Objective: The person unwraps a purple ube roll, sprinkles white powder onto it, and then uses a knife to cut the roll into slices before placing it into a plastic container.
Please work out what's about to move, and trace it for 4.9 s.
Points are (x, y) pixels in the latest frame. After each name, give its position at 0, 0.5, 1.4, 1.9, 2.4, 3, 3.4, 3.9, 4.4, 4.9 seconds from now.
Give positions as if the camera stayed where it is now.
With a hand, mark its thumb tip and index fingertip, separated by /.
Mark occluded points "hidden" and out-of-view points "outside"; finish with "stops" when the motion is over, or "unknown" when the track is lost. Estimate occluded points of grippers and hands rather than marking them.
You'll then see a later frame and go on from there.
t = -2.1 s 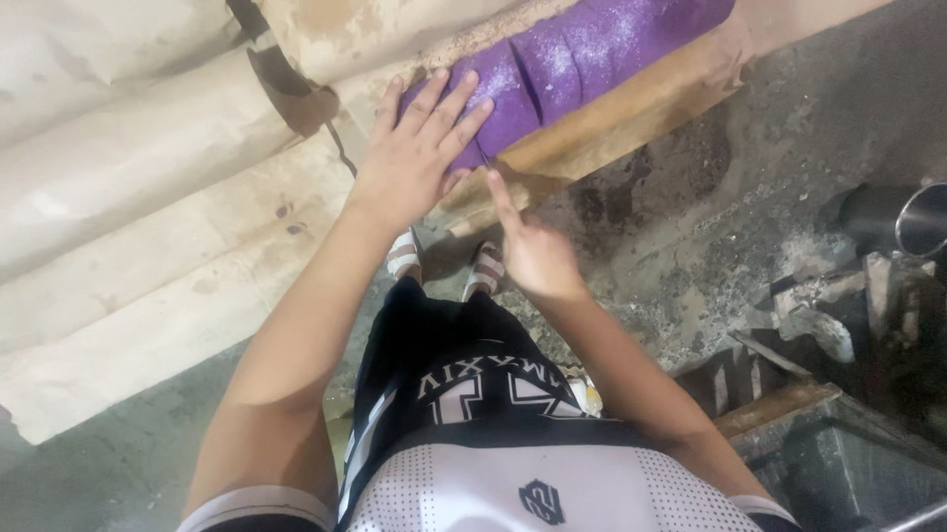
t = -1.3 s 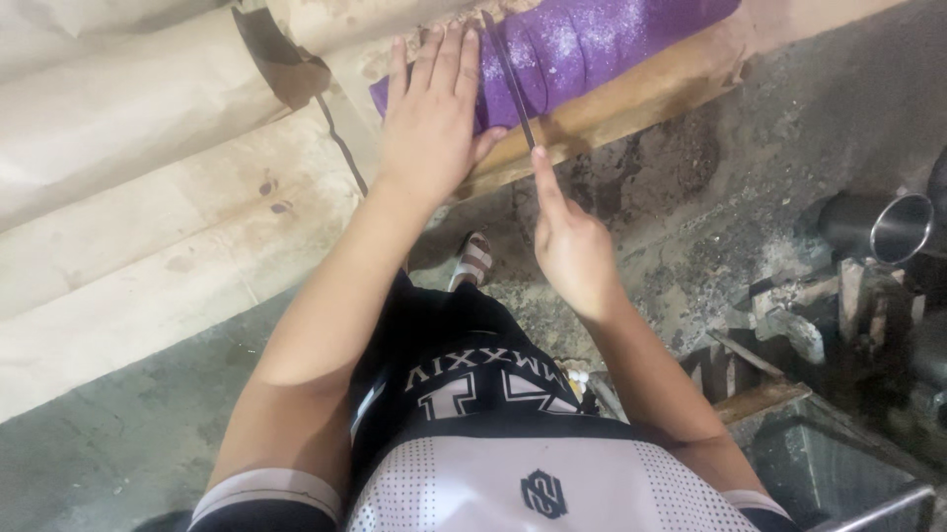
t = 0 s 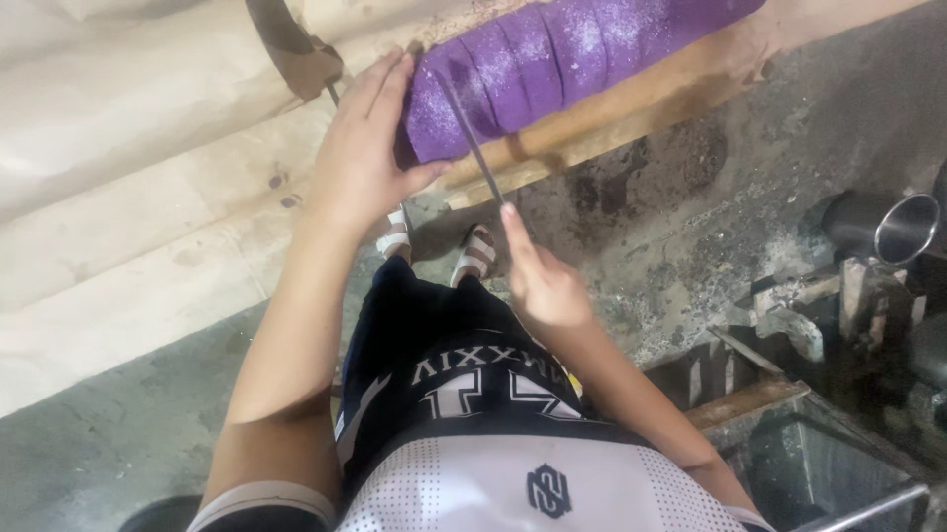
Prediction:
green-handled knife: (490, 180) (467, 169) (618, 221) (628, 87) (611, 88) (597, 71) (641, 183) (604, 103) (584, 97) (611, 186)
powder-dusted purple ube roll: (577, 53) (570, 52) (540, 61) (509, 53) (492, 58) (490, 57) (490, 69) (487, 80) (487, 84) (484, 89)
left hand: (448, 172)/(405, 50) (444, 178)/(400, 71) (462, 187)/(426, 64) (501, 145)/(464, 25) (592, 80)/outside (606, 80)/(654, 2) (614, 93)/outside (595, 98)/outside (589, 96)/outside (592, 105)/outside
right hand: (522, 266)/(514, 209) (488, 255)/(476, 192) (615, 298)/(627, 245) (640, 171)/(659, 107) (630, 172)/(638, 104) (619, 142)/(626, 74) (658, 247)/(658, 192) (629, 182)/(632, 121) (609, 170)/(612, 102) (643, 260)/(637, 202)

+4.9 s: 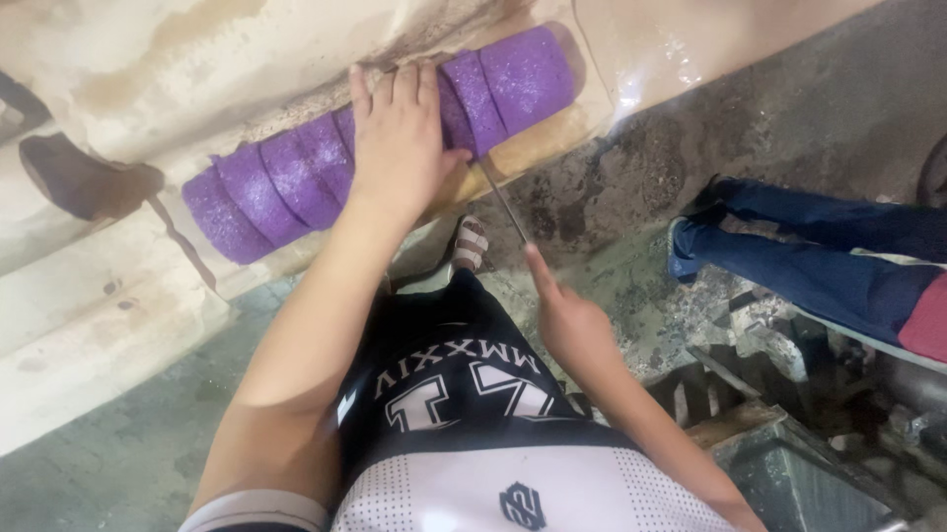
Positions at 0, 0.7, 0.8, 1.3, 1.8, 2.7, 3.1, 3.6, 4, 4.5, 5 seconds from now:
green-handled knife: (518, 226) (544, 156) (541, 158) (542, 169) (724, 115) outside stops
powder-dusted purple ube roll: (348, 154) (368, 168) (367, 168) (367, 179) (402, 178) (402, 178) hidden hidden hidden hidden hidden
grease-stained brown wrapping paper: (451, 192) (451, 192) (451, 192) (451, 192) (451, 192) (458, 152) outside (341, 11) (316, 12) outside outside
left hand: (466, 157)/(424, 54) (514, 155)/(483, 54) (512, 158)/(485, 58) (511, 159)/(482, 65) (453, 278)/(437, 251) (248, 188)/(270, 165) (375, 132)/(312, 28) (314, 111)/(283, 54) (261, 152)/(156, 13) (237, 107)/outside outside
right hand: (551, 303)/(533, 247) (556, 233)/(549, 176) (555, 237)/(545, 179) (555, 238)/(540, 188) (696, 182)/(692, 128) outside outside (597, 75)/(583, 66) (496, 88)/(484, 44) outside outside

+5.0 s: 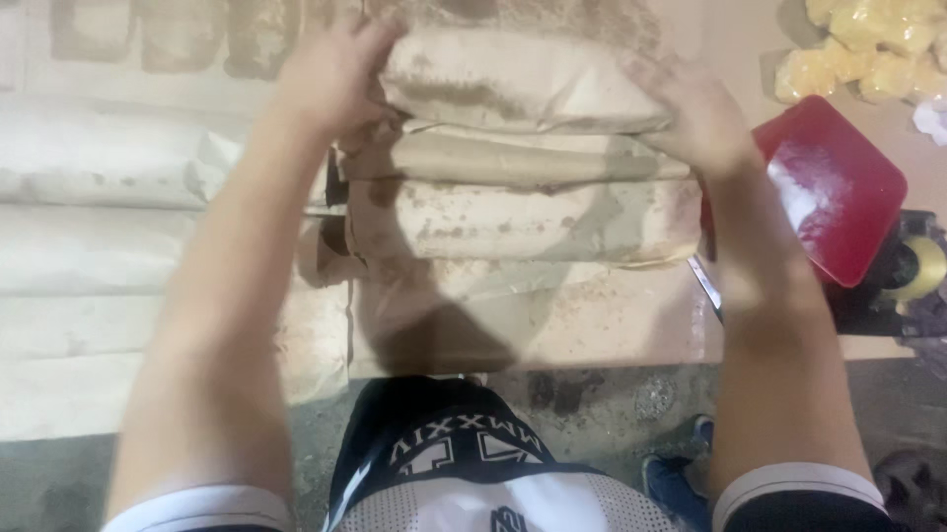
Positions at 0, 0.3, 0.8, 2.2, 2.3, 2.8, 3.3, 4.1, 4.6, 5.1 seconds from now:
grease-stained brown wrapping paper: (525, 81) (475, 96) (467, 127) hidden hidden hidden hidden hidden hidden hidden
tan wrapping paper: (104, 248) (104, 248) (120, 234) (467, 276) (459, 273) (481, 287) (474, 280) (422, 333) (460, 189) (460, 189)
translucent purple-stained liner sheet: hidden hidden hidden hidden hidden hidden hidden (461, 255) (451, 242) (436, 330)
left hand: (382, 107)/(404, 26) (309, 162)/(281, 68) (73, 283)/(21, 224) (385, 292)/(373, 286) (411, 333)/(402, 307) (431, 246)/(437, 227) (399, 197)/(391, 205) (338, 432)/(342, 384) (353, 211)/(353, 211) (348, 371)/(353, 354)
right hand: (644, 137)/(631, 67) (633, 152)/(619, 88) (258, 296)/(205, 233) (601, 229)/(599, 224) (574, 272)/(573, 263) (560, 295)/(563, 264) (552, 291)/(546, 269) (483, 424)/(489, 412) (543, 247)/(538, 234) (524, 378)/(512, 366)

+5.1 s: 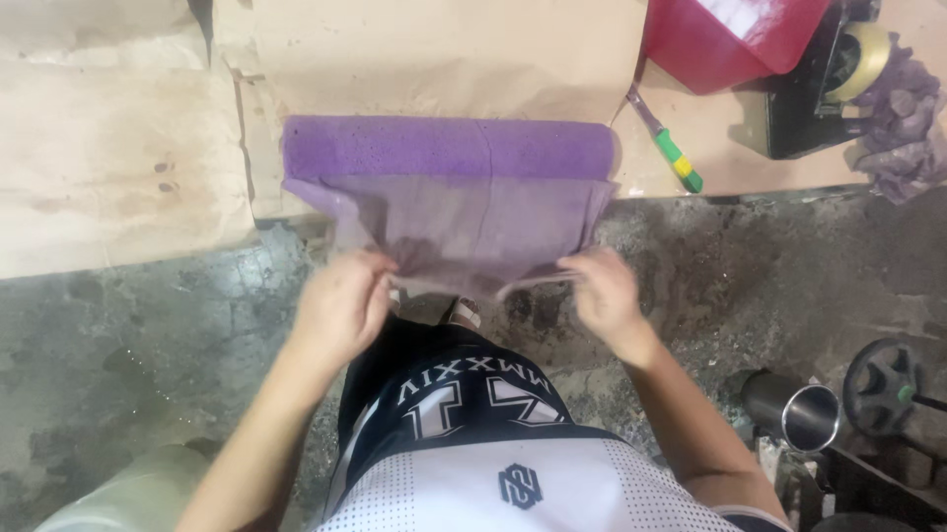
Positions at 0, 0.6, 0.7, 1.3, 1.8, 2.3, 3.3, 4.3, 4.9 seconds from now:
green-handled knife: (661, 134) (661, 134) (661, 134) (661, 134) (661, 134) (661, 134) (557, 158) (458, 216) (417, 234)
plain purple ube roll: (448, 148) (459, 152) (453, 144) (464, 151) (537, 157) (399, 156) (353, 163) (307, 154) (354, 138)
translucent purple-stained liner sheet: (466, 229) (433, 220) (444, 241) (392, 262) (639, 169) (910, 99) hidden hidden hidden
left hand: (383, 277)/(385, 258) (412, 317)/(433, 288) (421, 334)/(440, 313) (311, 237)/(346, 216) (616, 253)/(651, 204) (319, 206)/(324, 134) (303, 161)/(150, 139) (310, 148)/(264, 94) (354, 158)/(332, 103)
right hand: (567, 268)/(553, 257) (441, 165)/(407, 138) (445, 146)/(414, 121) (451, 189)/(427, 178) (699, 188)/(683, 149) outside (519, 214)/(538, 170) (436, 280)/(438, 226) (381, 293)/(389, 238)

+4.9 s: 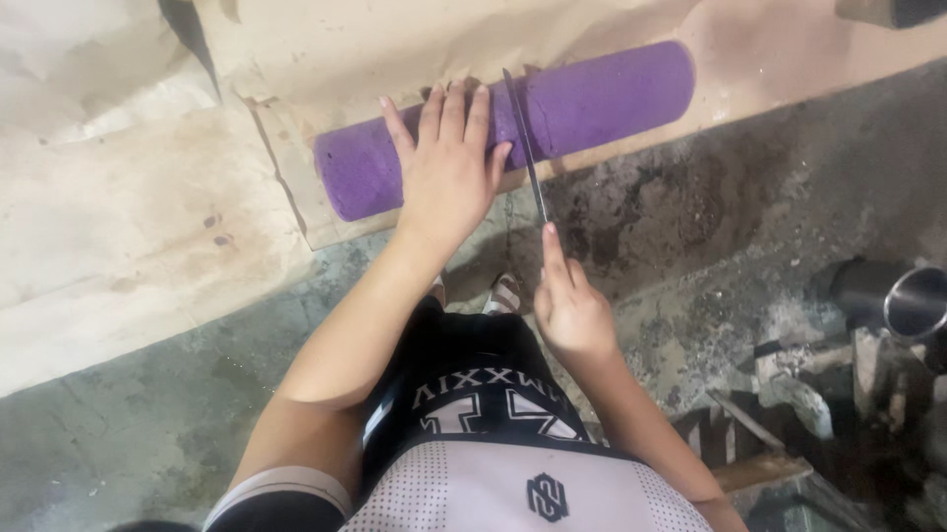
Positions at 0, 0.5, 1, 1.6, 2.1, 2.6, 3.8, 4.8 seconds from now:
green-handled knife: (540, 202) (523, 189) (516, 180) (530, 239) (516, 211) (496, 189) (574, 197) (554, 174)
plain purple ube roll: (507, 126) (510, 120) (510, 119) (519, 126) (510, 118) (513, 120) (536, 131) (534, 126)
left hand: (502, 145)/(474, 87) (520, 158)/(549, 99) (517, 161)/(545, 100) (480, 194)/(457, 84) (478, 187)/(458, 88) (475, 188)/(460, 92) (550, 170)/(542, 67) (558, 166)/(601, 102)
right hand: (544, 282)/(551, 227) (533, 269)/(539, 210) (527, 259)/(531, 198) (551, 315)/(551, 269) (522, 284)/(521, 235) (501, 272)/(506, 212) (586, 272)/(596, 218) (572, 249)/(577, 193)

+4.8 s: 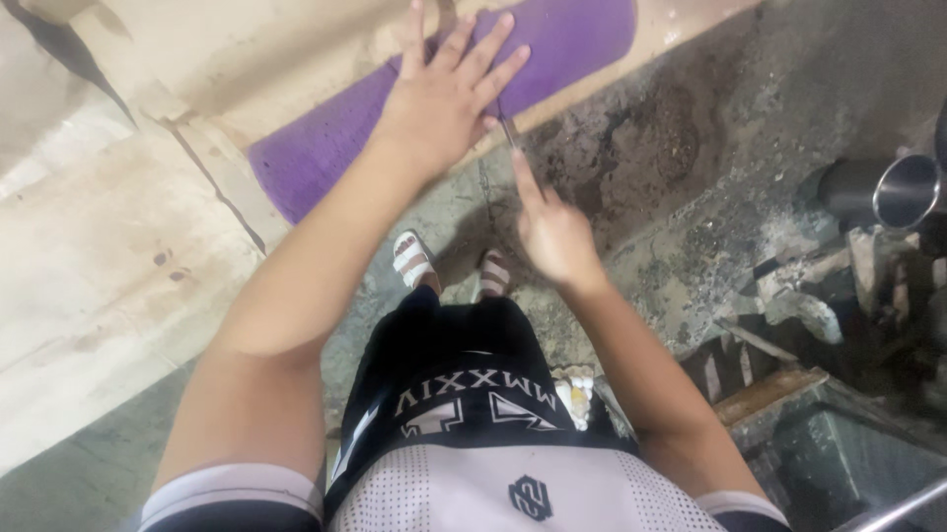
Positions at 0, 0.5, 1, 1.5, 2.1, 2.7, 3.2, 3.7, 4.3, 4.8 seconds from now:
green-handled knife: (511, 136) (536, 221) (416, 192) (419, 174) (397, 147) (450, 242) (366, 193) (354, 165) (406, 246) (428, 154)
plain purple ube roll: (459, 86) (413, 66) (457, 80) (479, 70) (482, 66) (456, 71) (446, 70) (460, 66) (441, 56) (461, 64)
left hand: (494, 125)/(524, 48) (364, 166)/(299, 30) (349, 202)/(298, 96) (388, 183)/(358, 78) (382, 178)/(358, 77) (365, 200)/(299, 88) (348, 196)/(295, 100) (352, 186)/(291, 89) (333, 176)/(267, 78) (415, 160)/(367, 46)
right hand: (529, 209)/(522, 150) (541, 298)/(538, 242) (445, 263)/(429, 213) (444, 254)/(429, 194) (433, 215)/(413, 156) (479, 320)/(459, 265) (399, 277)/(380, 213) (394, 240)/(370, 176) (450, 321)/(419, 264) (459, 229)/(441, 172)

